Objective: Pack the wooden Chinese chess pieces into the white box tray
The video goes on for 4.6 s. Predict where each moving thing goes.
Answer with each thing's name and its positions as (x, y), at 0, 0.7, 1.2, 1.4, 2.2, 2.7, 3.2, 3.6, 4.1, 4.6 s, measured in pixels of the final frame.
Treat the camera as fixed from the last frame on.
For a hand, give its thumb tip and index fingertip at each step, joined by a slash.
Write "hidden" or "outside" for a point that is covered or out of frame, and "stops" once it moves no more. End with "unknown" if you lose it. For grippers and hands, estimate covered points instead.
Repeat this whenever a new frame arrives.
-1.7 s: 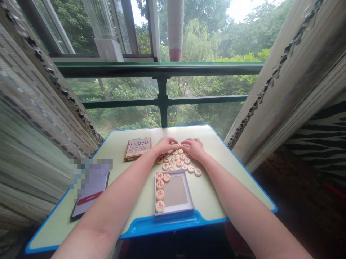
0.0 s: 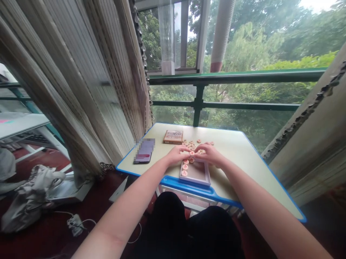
left hand: (192, 155)/(193, 152) (190, 158)/(192, 156) (185, 156)/(192, 157) (186, 156)/(192, 157) (185, 155)/(191, 157) (184, 152)/(190, 152) (191, 143)/(194, 142) (203, 140)/(204, 139) (200, 141)/(202, 136) (200, 143)/(202, 136)
right hand: (194, 155)/(194, 153) (193, 160)/(194, 157) (192, 162)/(194, 159) (192, 162)/(193, 159) (193, 162)/(193, 159) (198, 151)/(198, 152) (205, 145)/(203, 143) (212, 140)/(209, 141) (214, 138)/(211, 140) (213, 141)/(210, 141)

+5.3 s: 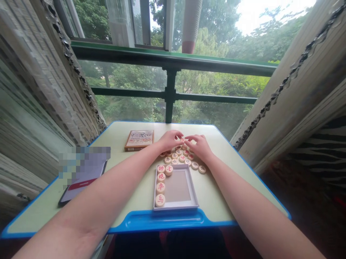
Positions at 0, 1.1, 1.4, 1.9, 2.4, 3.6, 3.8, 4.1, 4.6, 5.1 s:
round wooden chess piece with red character: (183, 139) (186, 136) (186, 136) (186, 134) (186, 135) (189, 133) (188, 133) (189, 133) (187, 134) (174, 147)
left hand: (184, 142)/(184, 137) (189, 137)/(184, 138) (183, 127)/(185, 138) (186, 134)/(185, 137) (186, 136)/(188, 135) (191, 136)/(189, 132) (189, 136)/(189, 132) (189, 136)/(190, 131) (187, 136)/(187, 135) (173, 150)/(170, 148)
right hand: (186, 140)/(185, 139) (183, 140)/(185, 136) (185, 138)/(186, 134) (186, 138)/(187, 133) (186, 138)/(186, 134) (191, 135)/(191, 132) (191, 135)/(191, 133) (191, 135)/(192, 133) (191, 136)/(191, 138) (179, 149)/(178, 150)

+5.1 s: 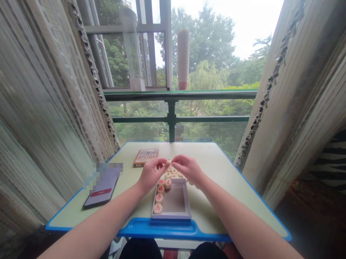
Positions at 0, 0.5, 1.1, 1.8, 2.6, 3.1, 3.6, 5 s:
round wooden chess piece with red character: (169, 162) (169, 164) (170, 166) (170, 164) (170, 163) (166, 165) (167, 185) (166, 191)
left hand: (168, 164)/(167, 163) (169, 167)/(170, 165) (168, 170)/(171, 164) (170, 168)/(172, 163) (168, 167)/(169, 161) (165, 171)/(166, 165) (165, 190)/(166, 185) (157, 180)/(160, 181)
right hand: (172, 163)/(172, 164) (170, 165)/(172, 164) (172, 166)/(176, 166) (173, 164)/(172, 163) (171, 167)/(170, 163) (167, 170)/(168, 168) (169, 188)/(169, 184) (168, 195)/(173, 194)

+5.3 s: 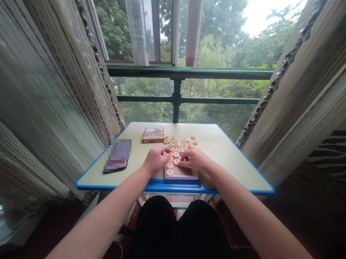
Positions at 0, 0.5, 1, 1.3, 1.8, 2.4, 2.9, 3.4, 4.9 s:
left hand: (167, 153)/(171, 154) (167, 154)/(172, 156) (167, 155)/(173, 157) (167, 154)/(173, 157) (164, 152)/(171, 155) (164, 150)/(171, 147) (182, 126)/(186, 124) (190, 134)/(190, 137) (192, 138)/(193, 137)
right hand: (178, 163)/(183, 164) (180, 163)/(180, 163) (179, 163)/(181, 163) (180, 159)/(180, 159) (178, 155)/(177, 154) (183, 146)/(181, 148) (203, 124)/(201, 125) (197, 141)/(196, 142) (194, 138)/(194, 138)

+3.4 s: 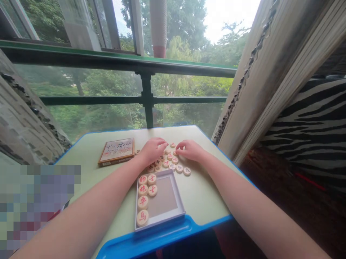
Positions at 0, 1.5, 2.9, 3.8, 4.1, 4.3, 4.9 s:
round wooden chess piece with red character: hidden (171, 146) (172, 139) (157, 169) (154, 173) (152, 175) (150, 186)
left hand: (167, 143)/(168, 146) (170, 148)/(171, 146) (172, 142)/(173, 138) (156, 175)/(156, 163) (154, 179)/(152, 171) (152, 185)/(150, 176) (140, 190)/(148, 184)
right hand: (177, 150)/(176, 150) (173, 148)/(173, 147) (173, 143)/(174, 138) (160, 172)/(161, 168) (157, 177)/(157, 171) (157, 180)/(156, 174) (156, 189)/(154, 184)

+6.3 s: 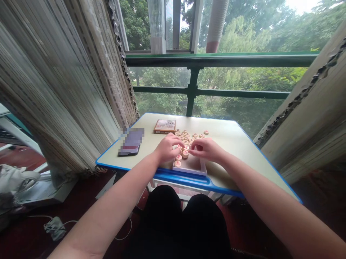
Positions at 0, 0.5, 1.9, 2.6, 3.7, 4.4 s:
round wooden chess piece with red character: hidden hidden (208, 135) (208, 130) (197, 132) (188, 145)
left hand: (178, 149)/(185, 150) (193, 136)/(199, 135) (206, 133)/(207, 134) (207, 132)/(209, 130) (197, 134)/(196, 132) (187, 149)/(187, 145)
right hand: (189, 151)/(193, 152) (204, 135)/(205, 132) (207, 134)/(207, 135) (209, 129)/(208, 129) (200, 134)/(199, 132) (192, 148)/(190, 146)

